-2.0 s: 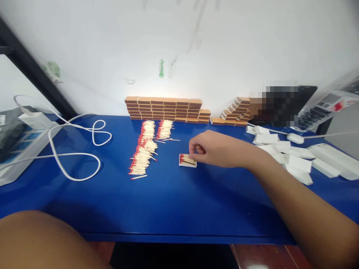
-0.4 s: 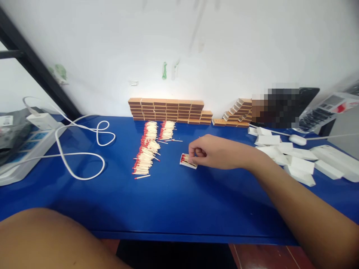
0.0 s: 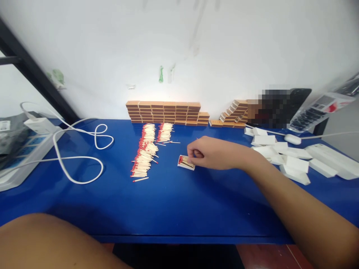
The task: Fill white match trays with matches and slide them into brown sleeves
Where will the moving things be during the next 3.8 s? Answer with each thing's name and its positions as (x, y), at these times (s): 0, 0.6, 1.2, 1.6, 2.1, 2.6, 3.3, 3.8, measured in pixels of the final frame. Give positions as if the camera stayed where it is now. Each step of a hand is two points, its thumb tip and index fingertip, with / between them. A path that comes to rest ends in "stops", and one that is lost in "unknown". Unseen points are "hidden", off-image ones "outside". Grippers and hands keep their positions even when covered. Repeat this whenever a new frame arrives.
white tray filled with matches: (186, 163) (186, 162) (186, 160) (186, 151) (175, 137) (175, 136) hidden hidden
brown matchbox sleeve: (217, 123) (217, 123) (216, 122) (215, 126) (190, 137) (188, 134) (177, 140) (191, 130)
right hand: (190, 160)/(200, 163) (194, 143)/(200, 144) (214, 127)/(215, 122) (213, 128)/(216, 126) (188, 147)/(190, 138) (188, 140)/(187, 131) (181, 147)/(173, 135) (191, 137)/(189, 127)

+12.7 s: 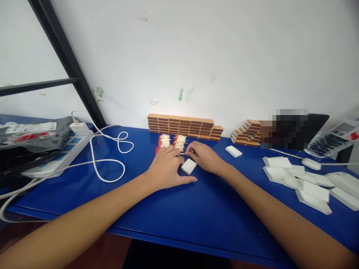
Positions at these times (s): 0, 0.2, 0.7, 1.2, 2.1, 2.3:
empty white match tray: (189, 166) (191, 166) (184, 160) (180, 154) (169, 138) (169, 139)
left hand: (196, 181)/(182, 168) (191, 175)/(183, 167) (181, 167)/(178, 159) (177, 160)/(173, 154) (165, 144)/(161, 142) (165, 144)/(161, 142)

